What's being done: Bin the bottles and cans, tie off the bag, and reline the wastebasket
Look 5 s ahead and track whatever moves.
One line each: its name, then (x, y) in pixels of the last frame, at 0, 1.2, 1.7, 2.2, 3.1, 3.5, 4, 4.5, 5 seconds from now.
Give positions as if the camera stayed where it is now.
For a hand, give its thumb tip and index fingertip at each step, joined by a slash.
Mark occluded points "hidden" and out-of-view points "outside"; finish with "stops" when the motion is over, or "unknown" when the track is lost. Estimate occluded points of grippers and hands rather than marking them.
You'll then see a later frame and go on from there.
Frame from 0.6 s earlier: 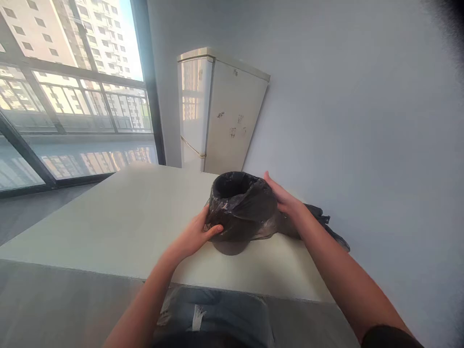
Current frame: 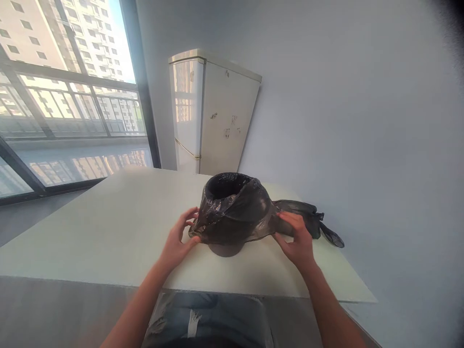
wastebasket with black liner: (231, 213) (227, 227) (223, 222) (225, 222) (239, 178) (269, 178) (276, 178) stops
filled black trash bag: (300, 215) (300, 215) (300, 215) (300, 215) (300, 215) (300, 215) (300, 215) (289, 223) (225, 199)
left hand: (201, 235)/(197, 209) (193, 206)/(203, 202) (198, 208)/(206, 200) (190, 203)/(196, 204) (186, 201)/(187, 203) (190, 203)/(190, 204) (192, 204)/(193, 205) (202, 208)/(201, 211) (215, 218)/(213, 214)

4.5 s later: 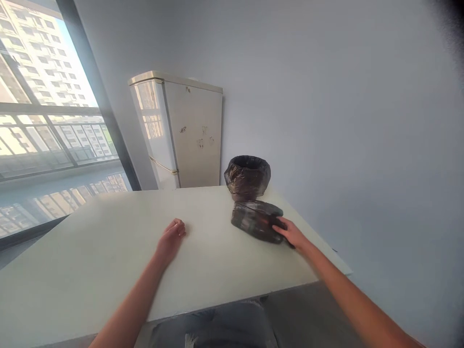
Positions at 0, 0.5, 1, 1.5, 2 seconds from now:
filled black trash bag: (257, 220) (196, 211) (196, 213) (194, 216) (197, 216)
left hand: (179, 225)/(180, 228) (195, 232)/(193, 227) (174, 222)/(174, 225) (175, 221)/(175, 222) (181, 225)/(179, 227)
right hand: (271, 224)/(269, 221) (195, 233)/(198, 233) (207, 223)/(212, 227) (208, 226)/(209, 227) (210, 229)/(208, 229)

